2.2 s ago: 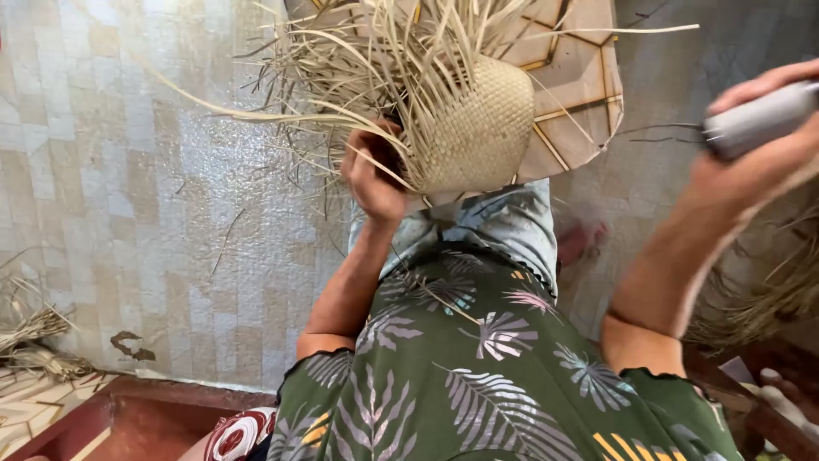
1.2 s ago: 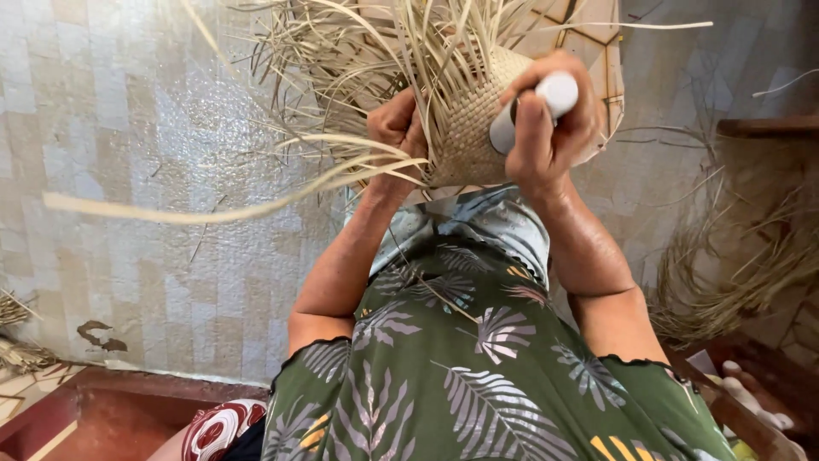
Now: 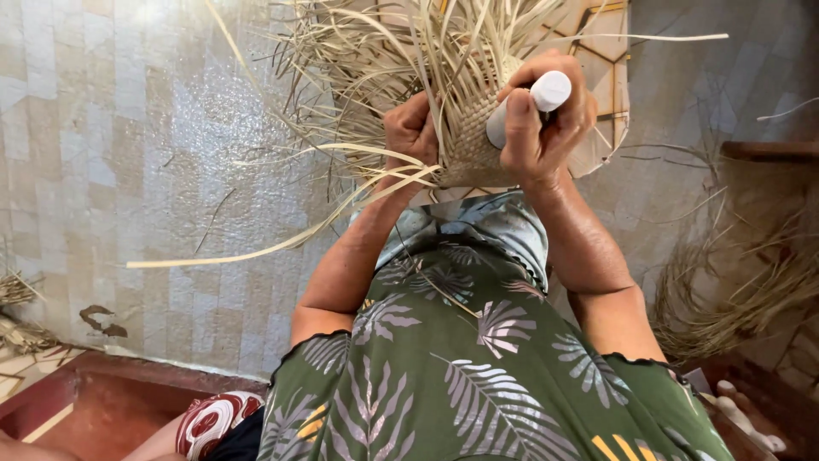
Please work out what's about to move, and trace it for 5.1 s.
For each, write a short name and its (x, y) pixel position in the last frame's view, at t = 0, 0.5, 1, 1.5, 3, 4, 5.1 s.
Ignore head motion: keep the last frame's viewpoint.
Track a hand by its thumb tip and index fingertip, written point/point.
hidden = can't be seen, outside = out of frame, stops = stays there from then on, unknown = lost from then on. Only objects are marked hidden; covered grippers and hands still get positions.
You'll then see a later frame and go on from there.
brown glass bottle with white cap and label: (523, 113) (514, 95) (512, 134) (512, 158) (570, 177) (574, 120) (583, 114)
partly woven straw hat: (471, 118) (469, 115) (477, 114) (481, 113) (490, 112) stops
right hand: (522, 97)/(512, 92) (508, 68)/(505, 70) (506, 118)/(548, 93) (508, 156)/(499, 140) (581, 178)/(568, 156) (589, 94)/(573, 94) (598, 83)/(582, 82)

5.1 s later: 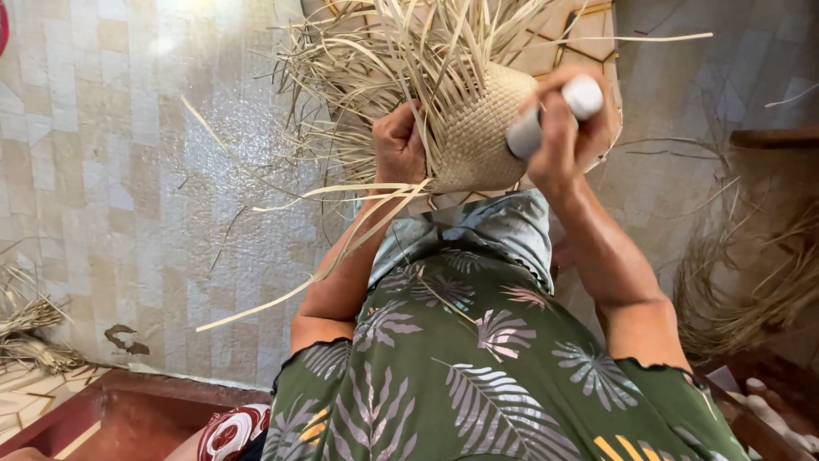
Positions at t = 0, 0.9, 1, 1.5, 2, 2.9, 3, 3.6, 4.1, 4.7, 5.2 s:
brown glass bottle with white cap and label: (548, 120) (522, 54) (540, 62) (522, 67) (513, 70) (533, 114) (513, 70) (524, 48) (508, 78) (498, 99) (484, 116)
right hand: (559, 91)/(544, 90) (523, 8)/(519, 32) (544, 13)/(539, 30) (524, 23)/(518, 29) (514, 22)/(506, 32) (527, 87)/(525, 84) (508, 34)/(501, 40) outside/(529, 27) (508, 41)/(500, 44) (497, 68)/(491, 68) (479, 93)/(476, 93)

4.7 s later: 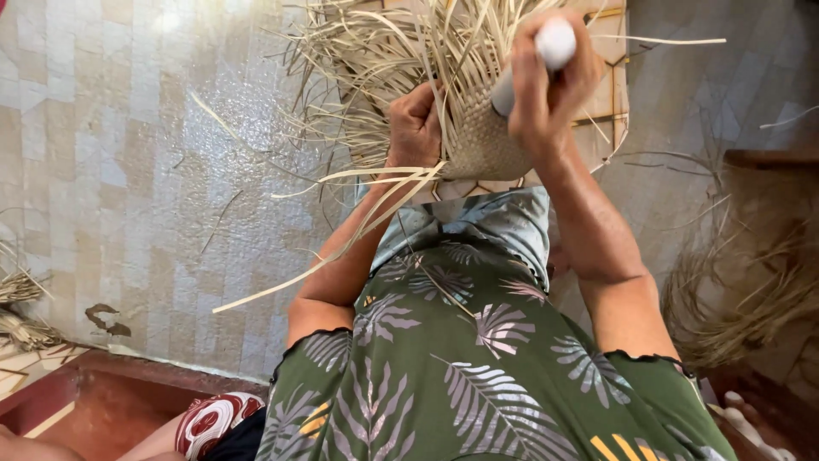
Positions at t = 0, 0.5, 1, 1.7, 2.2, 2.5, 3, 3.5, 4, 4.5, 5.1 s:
brown glass bottle with white cap and label: (525, 76) (509, 92) (486, 114) (505, 133) (494, 115) (514, 185) (522, 193) (530, 173) (530, 104) (517, 69) (531, 66)
right hand: (528, 42)/(519, 43) (509, 65)/(502, 69) (477, 97)/(476, 95) (504, 117)/(500, 112) (486, 97)/(481, 93) (511, 191)/(509, 167) (520, 195)/(521, 173) (538, 180)/(526, 157) (534, 74)/(517, 86) (520, 35)/(511, 36) (540, 28)/(532, 29)

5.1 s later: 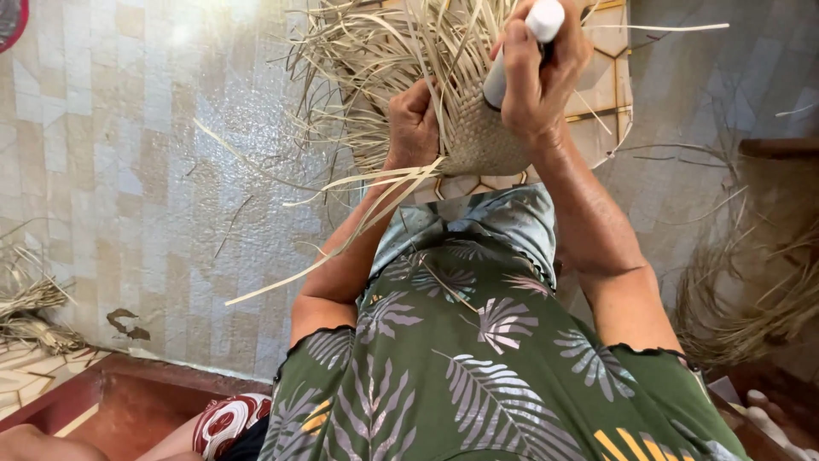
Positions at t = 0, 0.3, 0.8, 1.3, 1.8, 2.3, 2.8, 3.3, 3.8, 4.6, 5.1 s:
brown glass bottle with white cap and label: (514, 64) (532, 175) (557, 159) (552, 114) (541, 60) (545, 45) (533, 36) (560, 51) (561, 71) (547, 79) (545, 86)
right hand: (521, 27)/(514, 28) (529, 177)/(525, 159) (573, 156)/(559, 137) (561, 90)/(546, 95) (551, 18)/(539, 22) outside/(548, 14) outside/(537, 23) (571, 6)/(568, 30) (533, 66)/(539, 63) (511, 78)/(537, 82) (510, 88)/(537, 93)

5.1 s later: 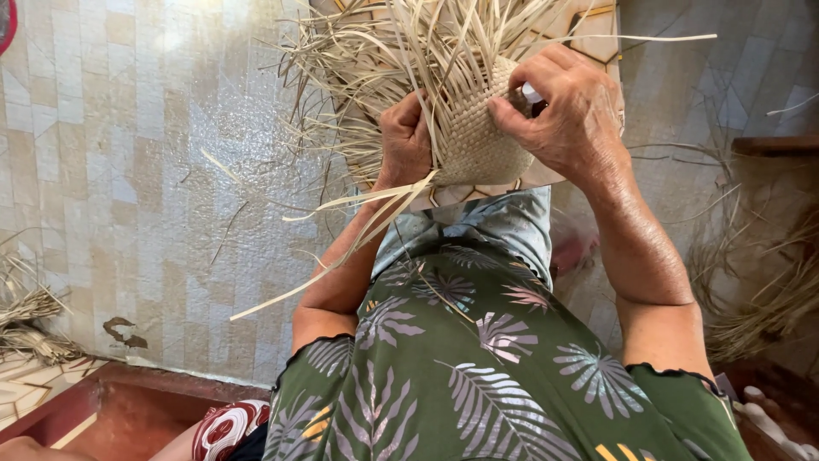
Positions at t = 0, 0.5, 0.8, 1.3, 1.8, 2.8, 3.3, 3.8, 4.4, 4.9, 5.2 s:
brown glass bottle with white cap and label: (530, 96) (525, 95) (522, 97) (519, 99) (514, 103) (504, 113) (497, 114) (491, 121) (488, 133) (484, 137) (484, 139)
right hand: (495, 98)/(522, 103) (508, 84)/(514, 93) (494, 94)/(510, 98) (496, 96)/(504, 100) (482, 101)/(507, 106) (474, 115)/(496, 105) (475, 110)/(491, 102) (474, 116)/(485, 112) (464, 124)/(477, 127) (459, 132)/(471, 118) (460, 132)/(472, 117)

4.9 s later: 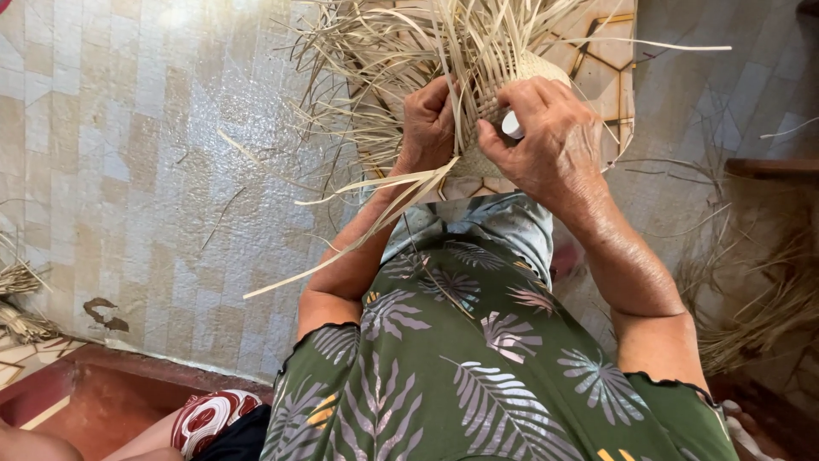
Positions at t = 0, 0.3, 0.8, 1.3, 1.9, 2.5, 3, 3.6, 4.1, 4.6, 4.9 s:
brown glass bottle with white cap and label: (513, 125) (512, 128) (504, 135) (545, 122) (581, 159) (571, 164) (560, 63) (545, 81) (534, 110) (515, 159) (549, 166)
right hand: (487, 119)/(502, 105) (488, 120)/(502, 105) (476, 129)/(501, 107) (515, 108)/(516, 108) (629, 159)/(592, 131) (632, 164)/(571, 137) (607, 18)/(552, 12) (595, 40)/(539, 42) (572, 95)/(516, 83) (529, 174)/(500, 136) (586, 179)/(542, 144)

